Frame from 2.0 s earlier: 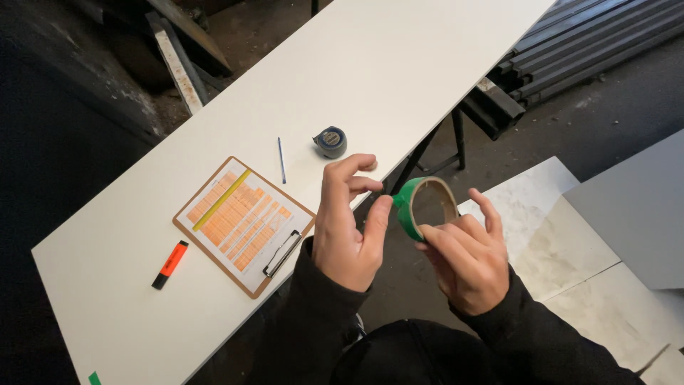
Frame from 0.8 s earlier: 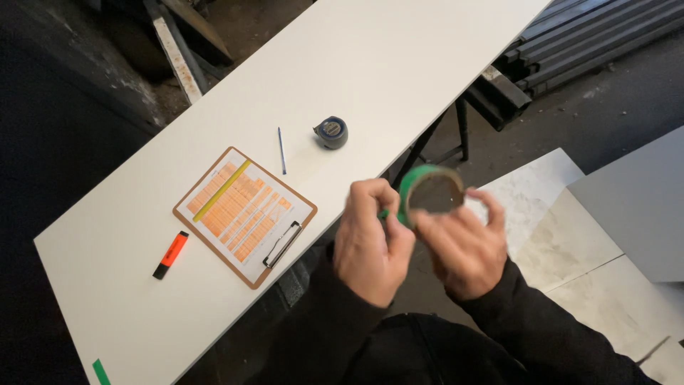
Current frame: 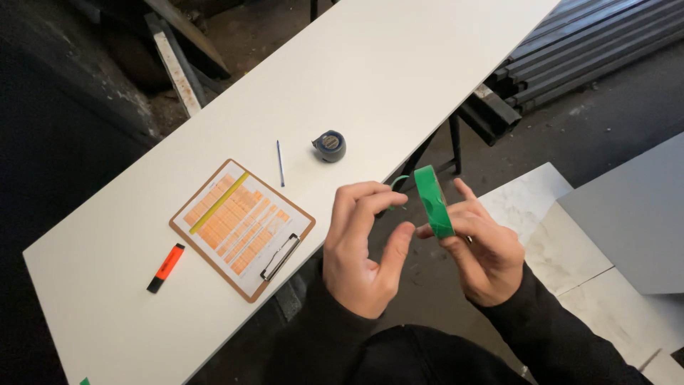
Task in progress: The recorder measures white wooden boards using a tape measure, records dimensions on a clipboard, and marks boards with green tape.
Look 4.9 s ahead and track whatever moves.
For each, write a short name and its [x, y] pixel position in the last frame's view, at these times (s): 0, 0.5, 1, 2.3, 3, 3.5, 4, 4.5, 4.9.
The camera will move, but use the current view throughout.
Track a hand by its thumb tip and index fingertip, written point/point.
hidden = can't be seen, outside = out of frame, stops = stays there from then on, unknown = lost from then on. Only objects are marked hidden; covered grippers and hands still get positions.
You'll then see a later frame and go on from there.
roll of green tape: [433, 202] [425, 192] [420, 199] [523, 210] outside outside outside outside outside
small scrap of green tape: [398, 183] [396, 216] [413, 230] [509, 249] outside hidden hidden hidden hidden
left hand: [406, 224]/[399, 199] [400, 232]/[384, 198] [404, 238]/[398, 225] [504, 255]/[502, 245] outside outside outside outside unknown
right hand: [443, 236]/[435, 228] [431, 226]/[421, 217] [425, 240]/[424, 218] [515, 243]/[519, 231] outside outside outside outside outside

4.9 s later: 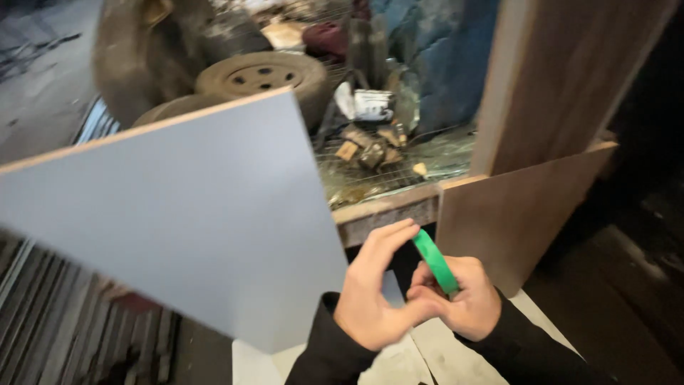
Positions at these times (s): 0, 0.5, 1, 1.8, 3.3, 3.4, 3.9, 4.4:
roll of green tape: [434, 262] [332, 328] [304, 368] [293, 380] outside outside [288, 366] [305, 367]
left hand: [430, 294]/[411, 230] outside/[271, 379] outside outside outside outside outside outside
right hand: [414, 295]/[420, 288] outside/[304, 384] outside outside outside outside outside outside

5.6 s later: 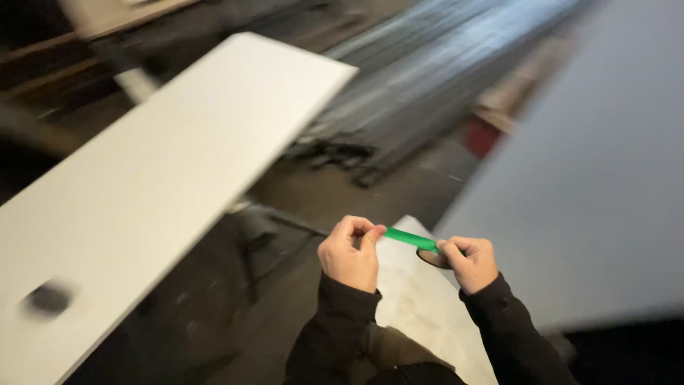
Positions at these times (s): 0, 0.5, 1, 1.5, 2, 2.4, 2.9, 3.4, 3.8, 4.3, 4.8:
roll of green tape: [437, 256] [248, 187] [211, 190] stops
blue pen: hidden outside outside outside [37, 299] [310, 255] outside outside outside outside hidden
strip of green tape: [409, 238] [37, 303] outside outside outside [204, 252] [648, 146] outside outside outside outside
left hand: [382, 226]/[372, 231] outside outside outside outside [219, 255]/[212, 258] [560, 143]/[537, 140] [661, 10]/[637, 12] outside outside outside
right hand: [443, 243]/[440, 258] [239, 197]/[247, 195] [59, 320]/[35, 316] outside [13, 328]/[29, 325] [285, 256]/[290, 261] [645, 195]/[640, 204] outside outside outside outside

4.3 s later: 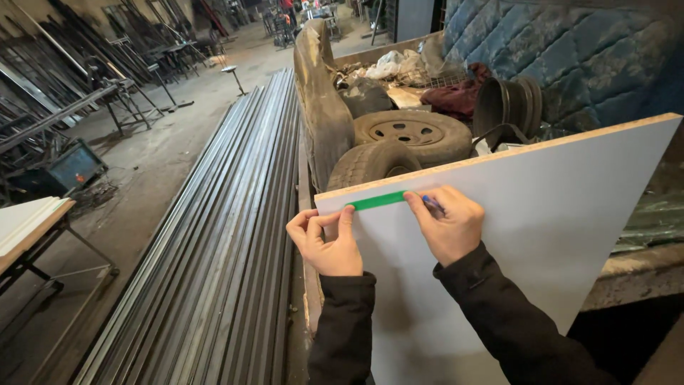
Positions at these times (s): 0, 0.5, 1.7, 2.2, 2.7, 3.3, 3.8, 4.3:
strip of green tape: [377, 201] [377, 197] [425, 226] [425, 226] [425, 226] [425, 226] [425, 226] hidden
left hand: [351, 207]/[339, 221] [353, 207]/[330, 217] [361, 315]/[333, 310] [350, 334]/[331, 343] [369, 350]/[356, 358] [389, 333]/[372, 342] [423, 362]/[383, 361] outside
right hand: [409, 195]/[421, 200] [416, 192]/[436, 198] [473, 247]/[477, 244] [368, 311]/[352, 317] [380, 333]/[365, 339] [393, 332]/[374, 338] [390, 365]/[395, 353] unknown

